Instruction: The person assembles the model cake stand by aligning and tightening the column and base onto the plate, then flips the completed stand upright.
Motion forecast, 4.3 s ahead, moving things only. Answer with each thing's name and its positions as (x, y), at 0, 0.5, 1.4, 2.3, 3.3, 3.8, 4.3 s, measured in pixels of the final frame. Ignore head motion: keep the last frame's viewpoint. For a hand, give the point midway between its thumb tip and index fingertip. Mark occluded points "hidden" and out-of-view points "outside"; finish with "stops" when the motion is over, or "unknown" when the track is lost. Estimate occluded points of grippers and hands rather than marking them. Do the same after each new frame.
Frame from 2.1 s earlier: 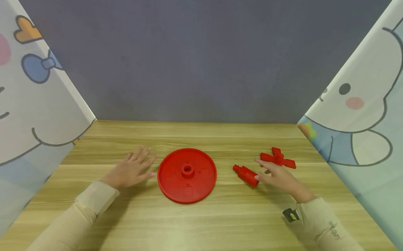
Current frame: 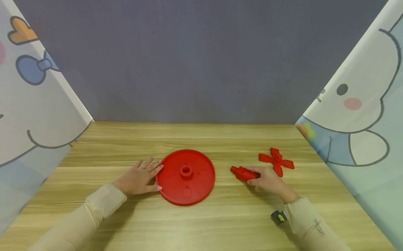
red cylindrical column: (244, 174) (239, 173) (216, 166) (199, 162) (194, 162) (191, 162) (187, 165)
right hand: (249, 179) (243, 177) (221, 167) (203, 161) (193, 160) (185, 159) (179, 160)

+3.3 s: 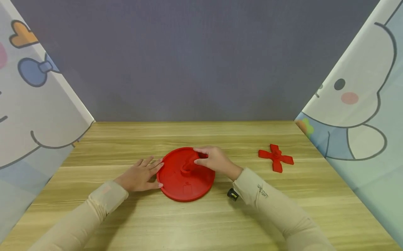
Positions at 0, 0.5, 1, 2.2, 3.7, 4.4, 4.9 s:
red cylindrical column: (194, 160) (190, 159) (187, 162) stops
right hand: (192, 157) (184, 156) (179, 158) (184, 161) (184, 156) (182, 157) (182, 160)

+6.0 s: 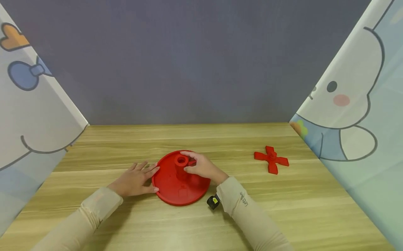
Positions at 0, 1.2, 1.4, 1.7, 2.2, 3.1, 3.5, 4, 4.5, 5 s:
right hand: (180, 163) (177, 163) (178, 163) (176, 163) (175, 163) (176, 164) (192, 158) (242, 157) (283, 163) (289, 162)

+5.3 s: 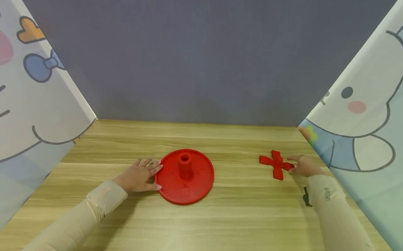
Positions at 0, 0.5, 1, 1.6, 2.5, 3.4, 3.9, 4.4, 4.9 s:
red cross-shaped base: (277, 164) (277, 163) (274, 161) (264, 161) (243, 159) (206, 146) (195, 146) (189, 148) (184, 149)
right hand: (293, 169) (292, 170) (289, 168) (283, 165) (258, 163) (218, 153) (208, 153) (204, 156) (201, 157)

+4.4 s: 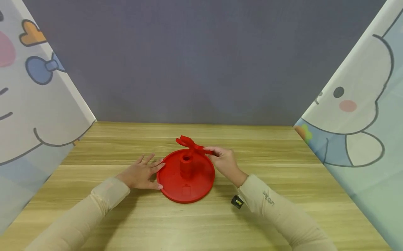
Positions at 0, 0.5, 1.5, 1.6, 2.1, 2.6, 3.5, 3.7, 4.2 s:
red cross-shaped base: (193, 146) (188, 148) (187, 148) (187, 148) (187, 149) (187, 151) (186, 154) stops
right hand: (205, 154) (202, 156) (200, 154) (200, 154) (199, 156) (198, 162) (191, 159) (185, 161) (185, 159)

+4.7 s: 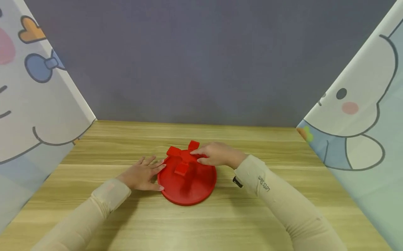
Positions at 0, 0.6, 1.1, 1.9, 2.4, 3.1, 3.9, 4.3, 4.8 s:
right hand: (194, 159) (192, 151) (194, 158) (193, 165) (196, 151) (194, 154) (194, 161) (194, 162) (191, 148)

